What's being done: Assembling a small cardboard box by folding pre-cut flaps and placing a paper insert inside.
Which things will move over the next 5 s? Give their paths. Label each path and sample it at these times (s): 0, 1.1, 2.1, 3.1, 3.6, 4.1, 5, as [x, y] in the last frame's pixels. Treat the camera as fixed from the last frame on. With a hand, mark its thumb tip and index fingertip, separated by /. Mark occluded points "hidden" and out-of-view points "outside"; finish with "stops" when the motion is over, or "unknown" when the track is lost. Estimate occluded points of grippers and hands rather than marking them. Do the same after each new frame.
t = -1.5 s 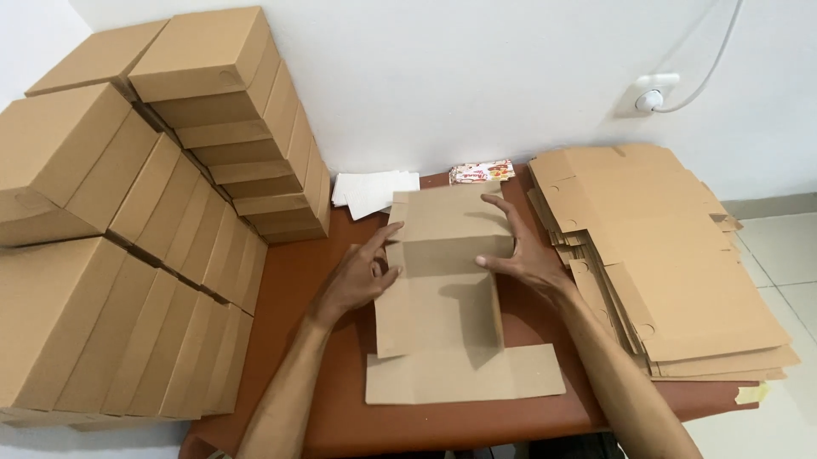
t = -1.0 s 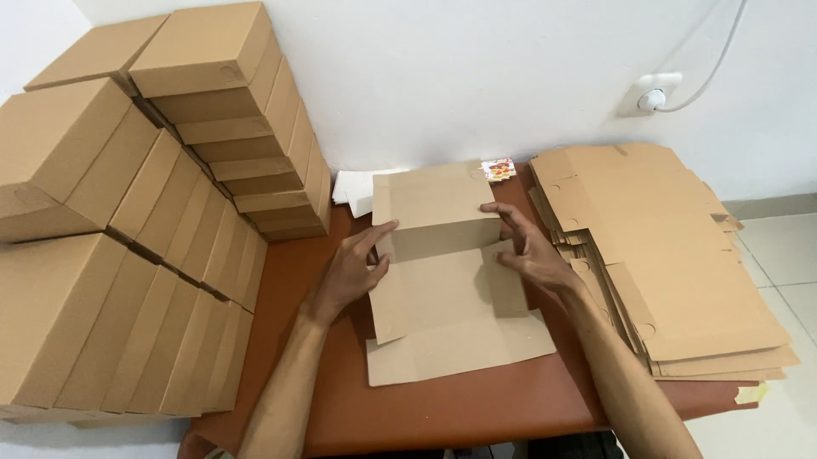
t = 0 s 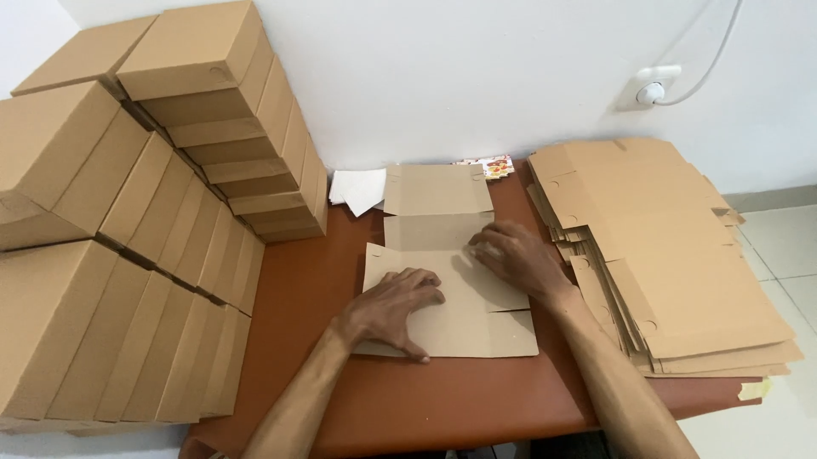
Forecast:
foldable brown cardboard box: [442, 265] [437, 242] [438, 248] [437, 261] stops
left hand: [426, 366]/[443, 305] [452, 294]/[442, 254] [433, 306]/[435, 300] [414, 322]/[422, 302] [365, 285]/[344, 281] [404, 325]/[402, 313] [391, 352]/[412, 308]
right hand: [474, 253]/[470, 244] [449, 279]/[436, 262] [485, 239]/[496, 263] [471, 309]/[444, 286] [453, 332]/[434, 313] [454, 334]/[439, 312] [473, 335]/[444, 325]

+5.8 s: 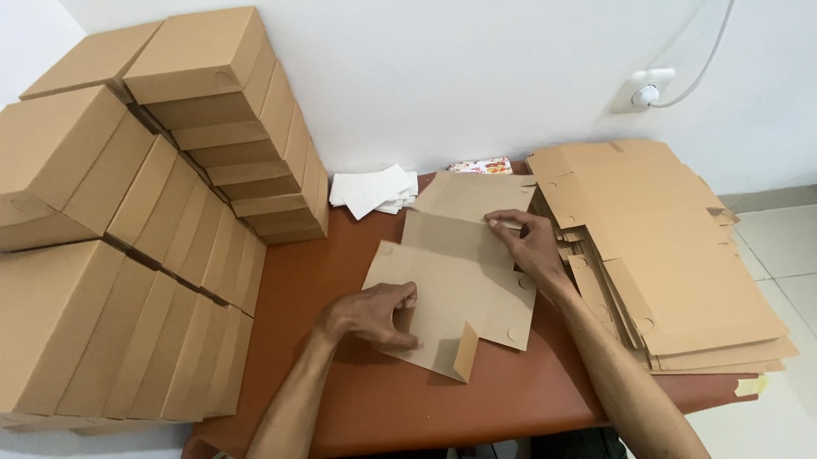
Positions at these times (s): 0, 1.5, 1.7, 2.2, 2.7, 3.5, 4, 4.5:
foldable brown cardboard box: [457, 265] [476, 221] [490, 229] [492, 234] [489, 229] stops
left hand: [415, 351]/[404, 311] [413, 254]/[405, 248] [425, 265]/[432, 257] [424, 273]/[439, 268] [427, 271]/[440, 266] [427, 273]/[440, 272] [430, 272]/[441, 270] [424, 287]/[439, 261]
right hand: [490, 224]/[484, 215] [460, 278]/[462, 275] [457, 272]/[467, 276] [443, 283]/[448, 282] [442, 275]/[450, 281] [439, 280]/[453, 284] [443, 272]/[454, 277] [440, 277]/[446, 277]

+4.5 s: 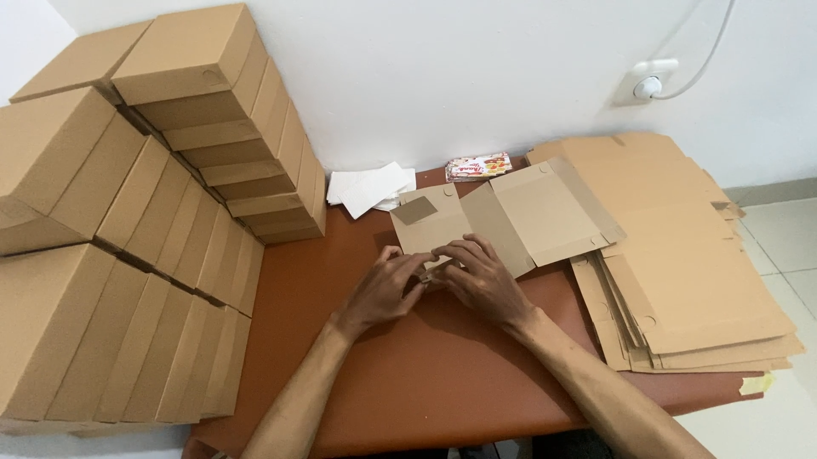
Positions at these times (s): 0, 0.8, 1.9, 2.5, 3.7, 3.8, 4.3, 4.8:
foldable brown cardboard box: [488, 223] [480, 224] [464, 238] [448, 240] [441, 235] [444, 234] [442, 237] [438, 234]
left hand: [422, 285]/[437, 259] [427, 283]/[427, 281] [438, 282]/[444, 280] [444, 282]/[435, 290] [438, 275]/[428, 281] [441, 279]/[432, 285] [438, 279]/[440, 273] [440, 278]/[429, 287]
right hand: [438, 275]/[444, 275] [436, 273]/[436, 273] [487, 292]/[479, 271] [451, 268]/[451, 266] [439, 290]/[435, 269] [444, 287]/[440, 267] [452, 285]/[436, 259] [450, 281]/[433, 262]

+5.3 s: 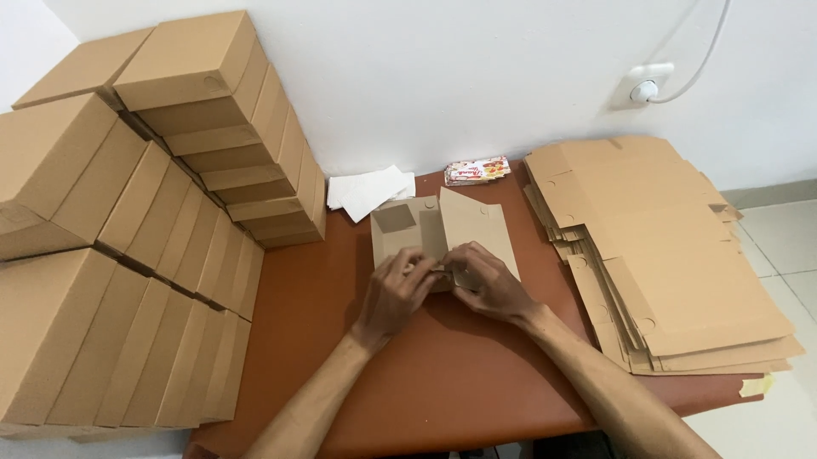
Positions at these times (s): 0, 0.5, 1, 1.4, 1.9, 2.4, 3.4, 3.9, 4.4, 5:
foldable brown cardboard box: [440, 240] [442, 237] [451, 270] [456, 276] [461, 285] [462, 267] [421, 255] [428, 253] [420, 244] [416, 239]
left hand: [436, 271]/[432, 268] [444, 273]/[437, 276] [374, 238]/[390, 238] [396, 283]/[419, 279] [422, 325]/[424, 311] [420, 314]/[397, 308] [439, 284]/[430, 284] [445, 320]/[443, 295] [454, 295]/[453, 299] [459, 283]/[456, 287]
right hand: [452, 281]/[441, 263] [452, 271]/[442, 264] [478, 282]/[492, 283] [481, 279]/[487, 281] [490, 255]/[490, 249] [517, 221]/[501, 235] [472, 271]/[456, 235] [466, 263]/[470, 264] [459, 257]/[462, 268] [459, 257]/[466, 269]

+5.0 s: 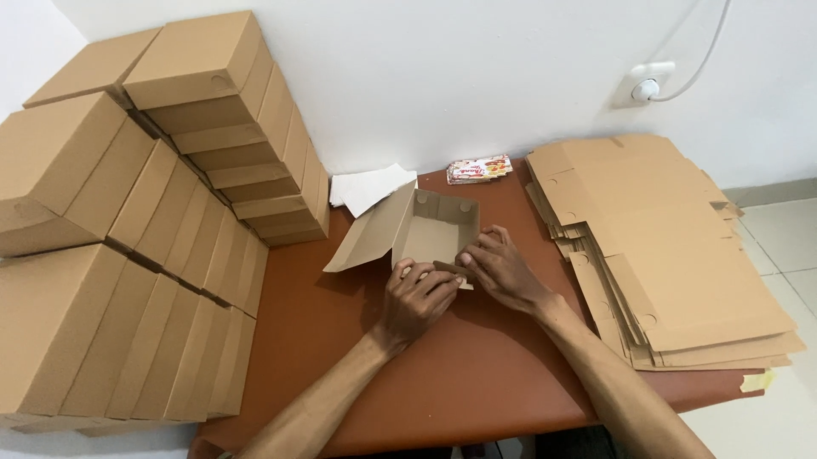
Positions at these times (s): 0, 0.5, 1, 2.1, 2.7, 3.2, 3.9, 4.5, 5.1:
left hand: [461, 281]/[458, 284] [466, 286]/[456, 291] [458, 284]/[450, 278] [453, 280]/[446, 279] [438, 303]/[444, 263] [425, 280]/[420, 284] [438, 272]/[442, 269] [432, 275]/[446, 264] [432, 276]/[446, 271]
right hand: [461, 255]/[468, 267] [457, 263]/[465, 273] [466, 293]/[461, 276] [467, 288]/[457, 277] [489, 261]/[492, 256] [465, 264]/[472, 265] [454, 284]/[458, 283] [450, 275]/[462, 277] [449, 274]/[463, 286]

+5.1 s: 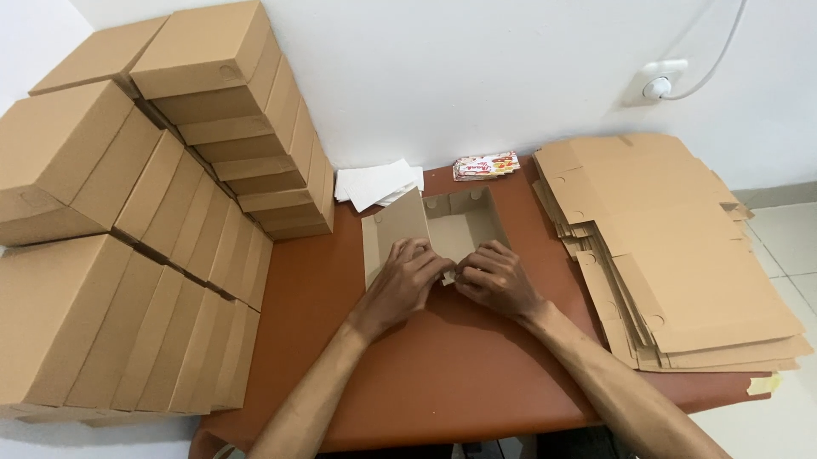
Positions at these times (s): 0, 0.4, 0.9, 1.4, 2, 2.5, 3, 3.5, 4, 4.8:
foldable brown cardboard box: [437, 233] [439, 231] [442, 235] [463, 264] [468, 279] [462, 254] [442, 269] stops
white paper insert: [380, 184] [380, 184] [380, 184] [380, 184] [380, 184] [425, 223] [436, 297] stops
small colorful printed card: [486, 164] [486, 164] [486, 164] [486, 164] [486, 164] [486, 164] [486, 164] [486, 164] [486, 164] [474, 144]
left hand: [436, 272]/[451, 268] [437, 265]/[447, 245] [449, 281]/[452, 251] [429, 291]/[438, 288] [361, 212]/[365, 200] [378, 246]/[388, 216] [391, 249]/[404, 243] [378, 231]/[373, 215] [376, 240]/[379, 243] [376, 239]/[381, 243]
right hand: [453, 270]/[468, 282] [452, 266]/[464, 271] [448, 269]/[462, 271] [549, 206]/[530, 222] [512, 209]/[494, 198] [506, 219]/[495, 211] [514, 212]/[495, 212] [500, 233]/[499, 214] [488, 189]/[489, 166] [491, 158]/[483, 148]

